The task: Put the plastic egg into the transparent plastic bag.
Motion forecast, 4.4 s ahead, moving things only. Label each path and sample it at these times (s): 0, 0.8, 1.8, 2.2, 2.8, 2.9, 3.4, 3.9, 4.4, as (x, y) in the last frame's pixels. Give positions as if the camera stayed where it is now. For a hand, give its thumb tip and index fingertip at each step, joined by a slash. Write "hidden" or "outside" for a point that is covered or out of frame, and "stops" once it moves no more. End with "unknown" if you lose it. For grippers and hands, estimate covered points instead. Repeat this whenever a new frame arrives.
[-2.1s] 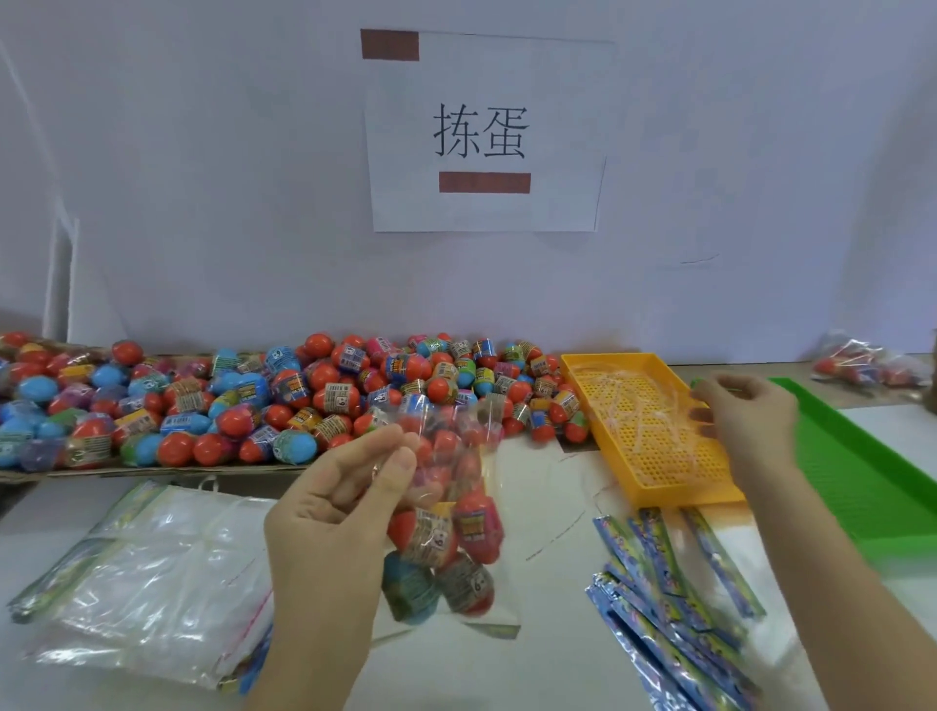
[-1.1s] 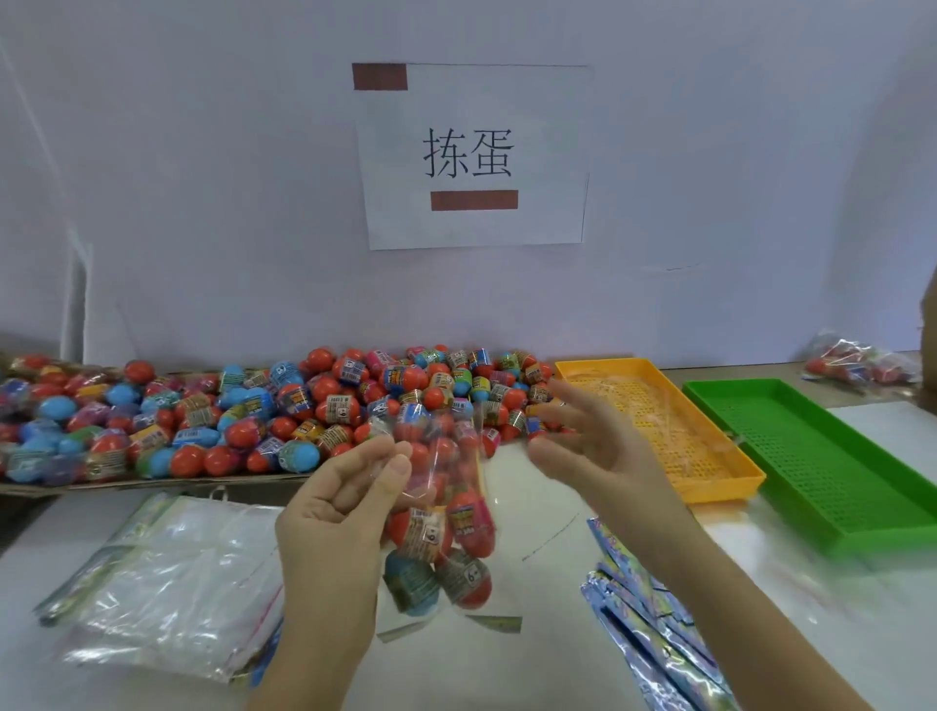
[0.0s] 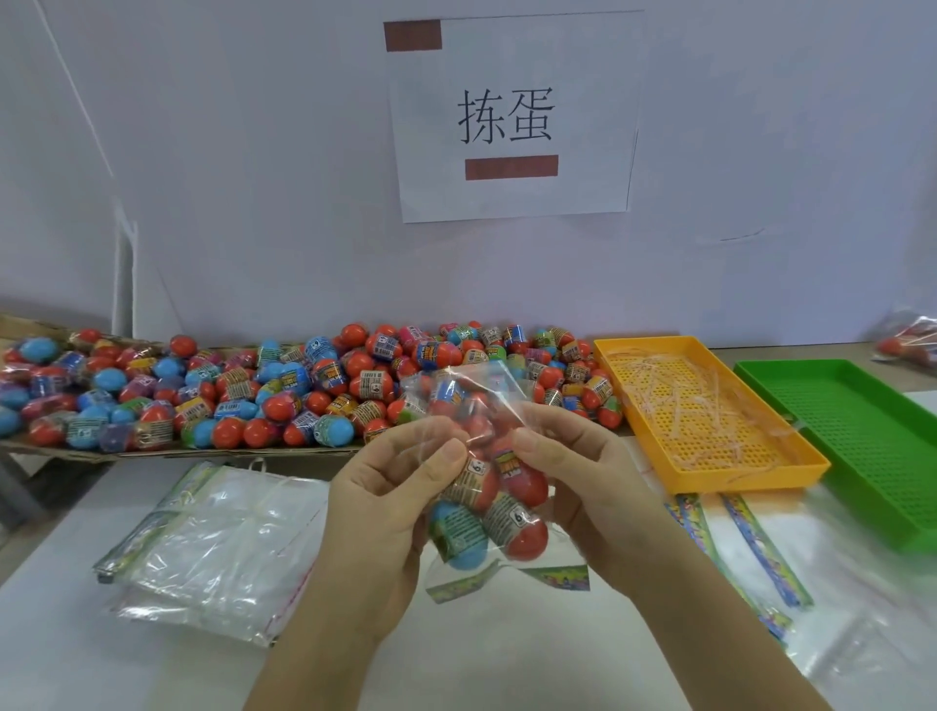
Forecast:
clear plastic bag of toy eggs: (488, 487) (495, 488) (503, 558) (493, 540) (498, 494) (501, 491) (505, 490) (493, 481) (495, 485)
left hand: (459, 462)/(458, 429) (442, 453)/(457, 428) (457, 505)/(464, 480) (442, 491)/(452, 488) (415, 424)/(436, 487) (424, 434)/(447, 494) (442, 467)/(463, 467) (426, 454)/(446, 456) (425, 447)/(449, 466)
right hand: (505, 447)/(486, 420) (521, 438)/(521, 433) (521, 496)/(525, 488) (539, 480)/(539, 478) (548, 445)/(549, 460) (545, 447)/(546, 464) (548, 448)/(553, 463) (562, 441)/(564, 430) (554, 449)/(544, 447)

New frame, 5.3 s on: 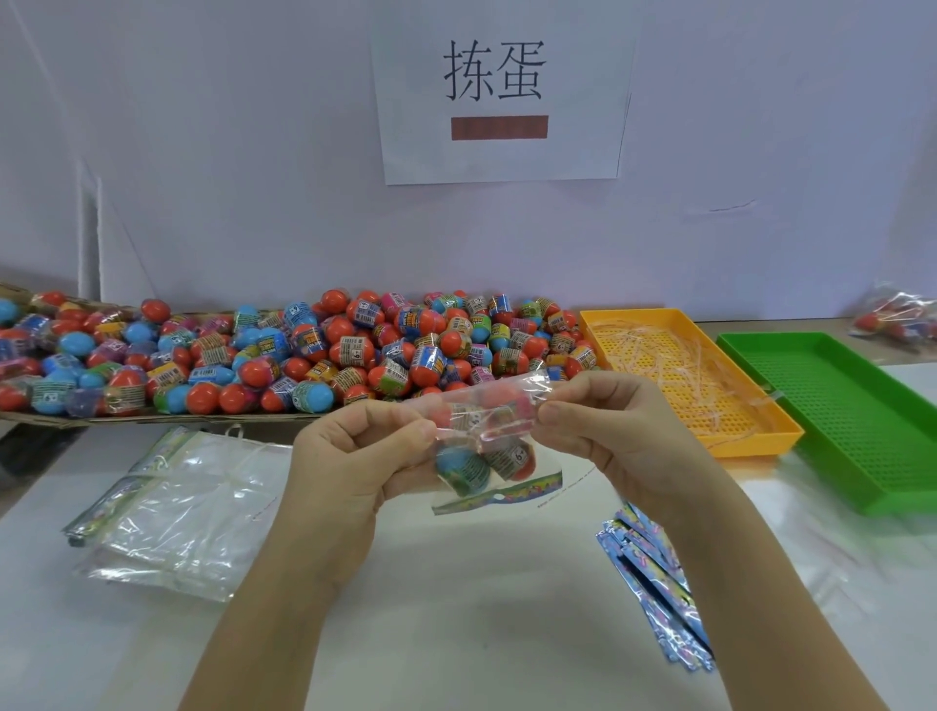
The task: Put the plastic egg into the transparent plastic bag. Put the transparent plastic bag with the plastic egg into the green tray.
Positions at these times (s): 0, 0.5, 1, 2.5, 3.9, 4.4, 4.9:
clear plastic bag of toy eggs: (486, 440) (486, 437) (482, 437) (470, 420) (528, 457) (873, 287) (869, 316)
left hand: (431, 436)/(435, 432) (440, 439)/(436, 431) (426, 431)/(427, 420) (416, 409)/(440, 393) unknown
right hand: (543, 417)/(540, 412) (544, 407)/(541, 402) (539, 402)/(537, 388) (517, 385)/(485, 380) (562, 451)/(566, 403) (895, 238)/(897, 258) (690, 556)/(698, 505)

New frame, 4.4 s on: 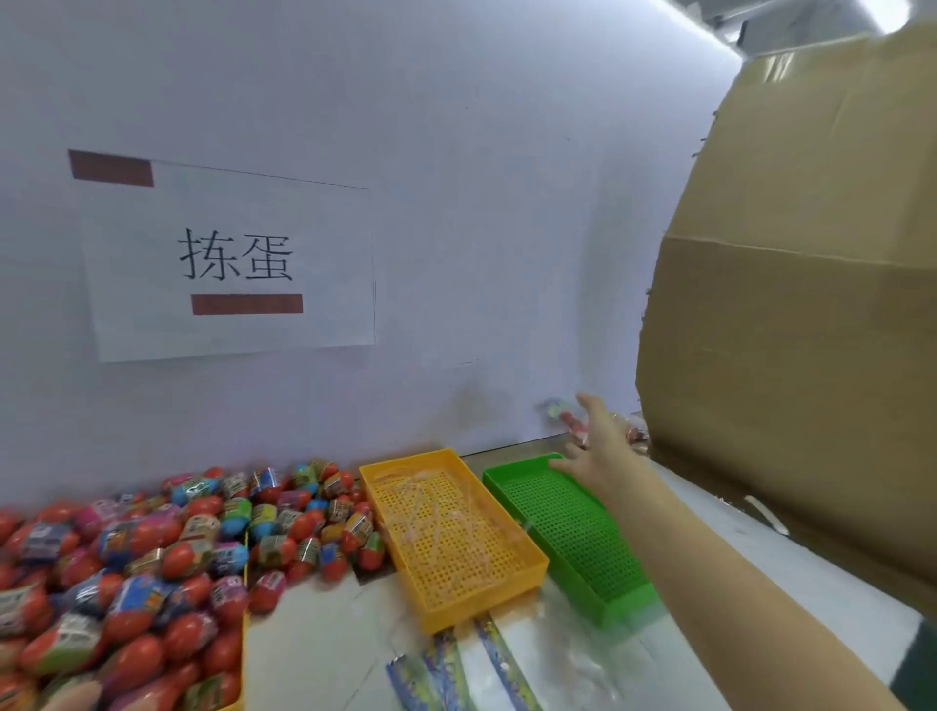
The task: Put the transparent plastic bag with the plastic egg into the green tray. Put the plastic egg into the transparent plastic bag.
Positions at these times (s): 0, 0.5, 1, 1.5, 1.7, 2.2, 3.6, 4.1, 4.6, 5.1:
clear plastic bag of toy eggs: (571, 421) (575, 440) stops
clear plastic bag with colorful header: hidden (521, 698) (483, 696) outside (516, 691) (232, 638) outside outside outside outside
red plastic egg with pink wrapper: hidden hidden hidden hidden hidden hidden hidden hidden (249, 582) (93, 705)
right hand: (564, 396)/(573, 405) outside/(467, 687) (464, 710)/(447, 701) outside/(493, 678) (460, 651)/(487, 654) (275, 565)/(255, 593) outside (193, 644)/(185, 601) (247, 565)/(266, 535) (126, 681)/(136, 651)

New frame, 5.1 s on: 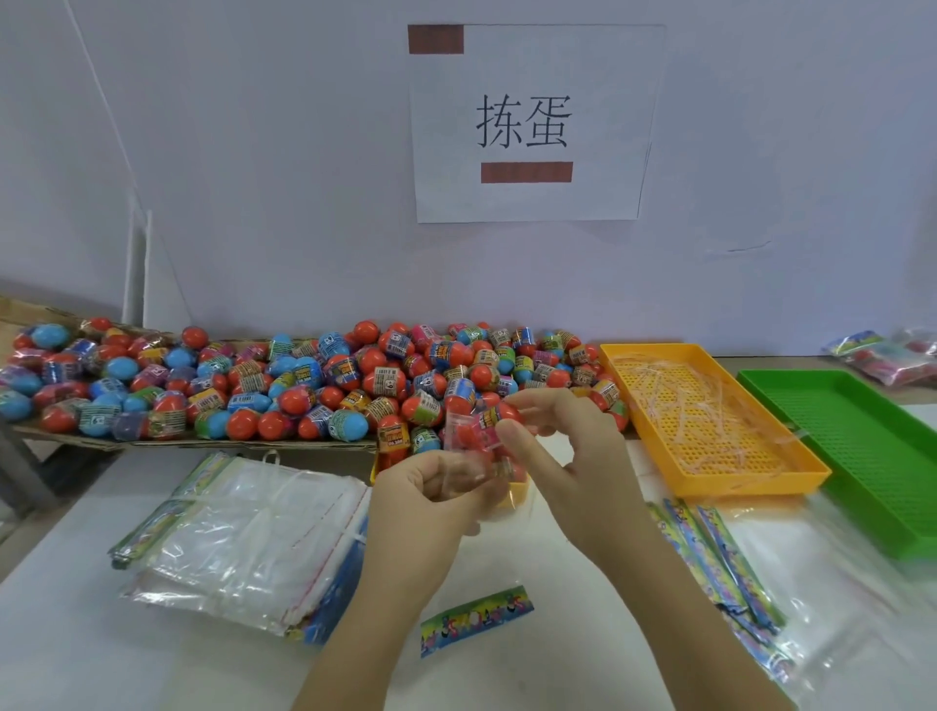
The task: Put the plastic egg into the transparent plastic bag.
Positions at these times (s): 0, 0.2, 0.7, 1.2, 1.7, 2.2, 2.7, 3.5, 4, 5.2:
clear plastic bag with colorful header: (471, 535) (476, 536) (478, 524) (476, 518) (485, 515) (489, 516) (493, 518) (479, 440) (476, 428) (471, 459)
red plastic egg with pink wrapper: (477, 431) (476, 436) (488, 428) (490, 434) (499, 435) (488, 467) (491, 527) (468, 458) (464, 450) (469, 497)
left hand: (507, 479)/(492, 467) (520, 488)/(499, 478) (524, 483)/(495, 454) (517, 487)/(490, 452) (529, 491)/(496, 451) (521, 479)/(487, 430) (527, 485)/(490, 429) (483, 461)/(475, 427) (479, 454)/(480, 430) (473, 472)/(478, 444)
right hand: (496, 423)/(499, 407) (495, 431)/(489, 411) (525, 408)/(513, 410) (515, 412)/(515, 415) (519, 415)/(517, 418) (496, 431)/(480, 433) (495, 433)/(490, 467) (504, 431)/(497, 429) (485, 470)/(480, 456) (570, 382)/(589, 350)

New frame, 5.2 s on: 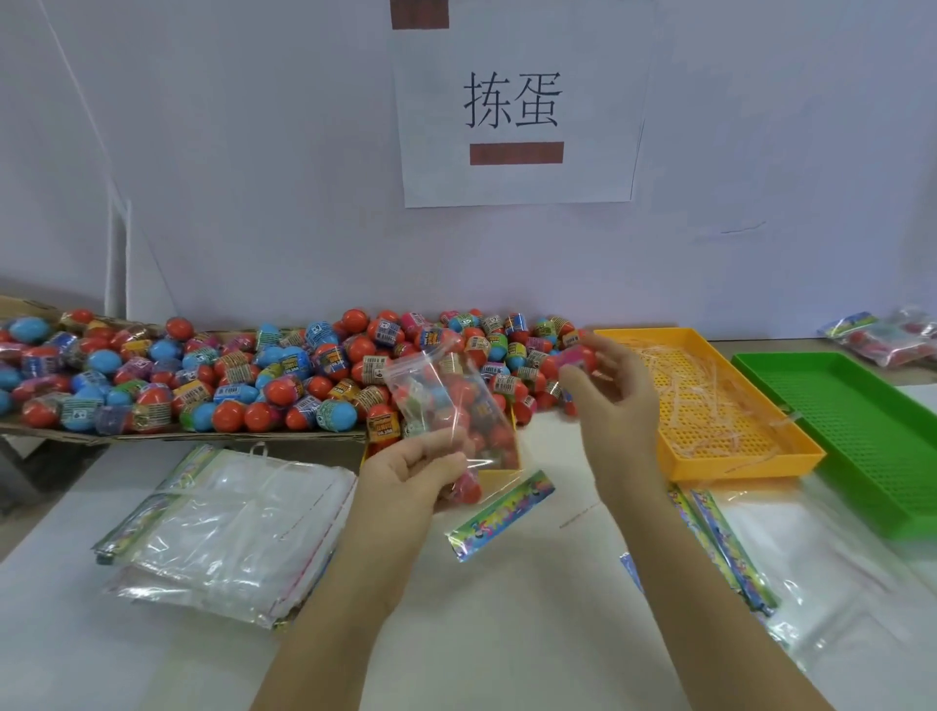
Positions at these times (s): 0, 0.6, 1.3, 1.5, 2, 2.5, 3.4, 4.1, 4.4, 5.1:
clear plastic bag with colorful header: (461, 447) (505, 442) (485, 437) (484, 433) (427, 413) (461, 419) (448, 417) (474, 439) (477, 439) (501, 471)
red plastic egg with pink wrapper: (460, 485) (471, 484) (465, 486) (463, 482) (418, 454) (431, 449) (416, 447) (446, 468) (455, 463) (477, 489)
red plastic egg with pink wrapper: (574, 362) (527, 448) (500, 456) (506, 470) (456, 429) (479, 446) (466, 447) (484, 468) (490, 471) (522, 504)
red plastic egg with blue wrapper: hidden hidden hidden hidden hidden hidden (557, 479) (543, 385) (523, 393) (516, 454)
left hand: (463, 460)/(468, 432) (517, 477)/(511, 436) (476, 455)/(489, 409) (476, 459)/(482, 411) (441, 432)/(445, 409) (473, 449)/(465, 415) (457, 444)/(445, 417) (485, 482)/(474, 413) (495, 479)/(488, 412) (518, 481)/(515, 422)
right hand: (562, 367)/(580, 334) (548, 391)/(538, 376) (469, 444)/(466, 425) (474, 434)/(474, 443) (512, 407)/(505, 392) (483, 420)/(496, 398) (547, 475)/(544, 457) (535, 400)/(536, 368) (517, 402)/(522, 369) (522, 402)/(500, 388)

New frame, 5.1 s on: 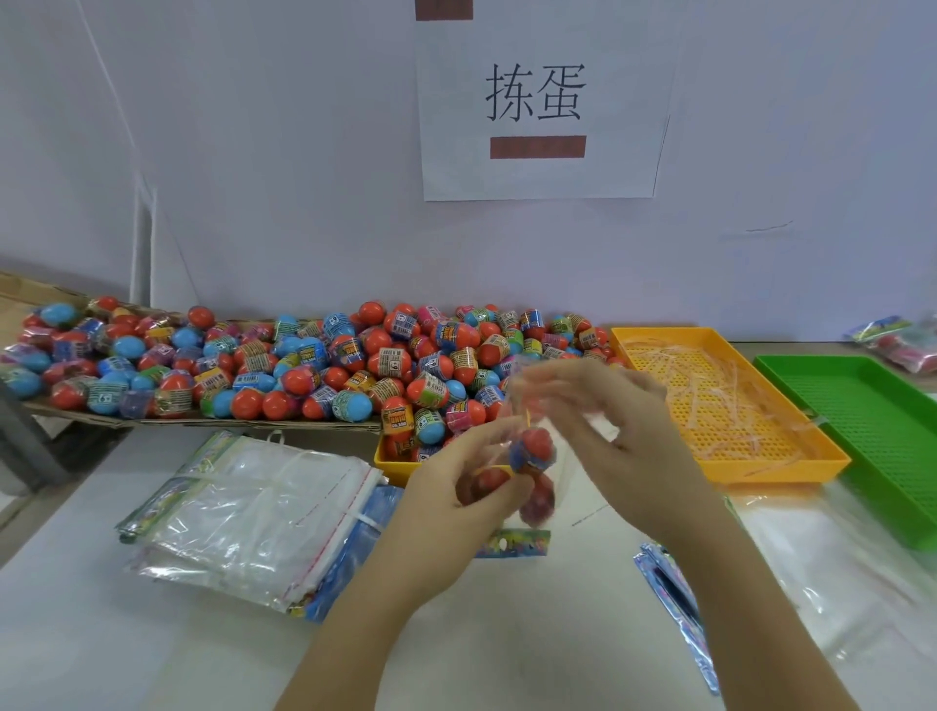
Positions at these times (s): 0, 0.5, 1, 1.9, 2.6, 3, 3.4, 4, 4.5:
clear plastic bag with colorful header: (515, 466) (488, 431) (465, 456) (451, 462) (477, 475) (479, 473) (478, 471) (489, 456) (490, 451)
red plastic egg with pink wrapper: (490, 484) (476, 482) (450, 504) (435, 512) hidden hidden hidden hidden hidden
red plastic egg with pink wrapper: (536, 500) (525, 463) (496, 479) (470, 490) (488, 504) (493, 505) (488, 502) (493, 496) hidden
red plastic egg with blue wrapper: (531, 450) (482, 407) (428, 435) (426, 440) (463, 455) (467, 458) (461, 455) (471, 457) (475, 465)
red plastic egg with blue label: hidden hidden hidden (551, 342) (487, 398) (483, 405) (486, 422) (513, 446) (525, 441)
left hand: (532, 477)/(531, 417) (502, 451)/(496, 395) (468, 429)/(468, 405) (469, 440)/(452, 406) (497, 470)/(481, 399) (508, 473)/(479, 388) (498, 474)/(480, 391) (504, 474)/(480, 393) (523, 466)/(511, 415)
right hand: (539, 398)/(518, 382) (512, 415)/(506, 409) (516, 405)/(495, 398) (540, 340)/(545, 312) (490, 386)/(487, 359) (486, 387)/(481, 378) (491, 407)/(475, 394) (505, 406)/(511, 426) (524, 444)/(511, 426)

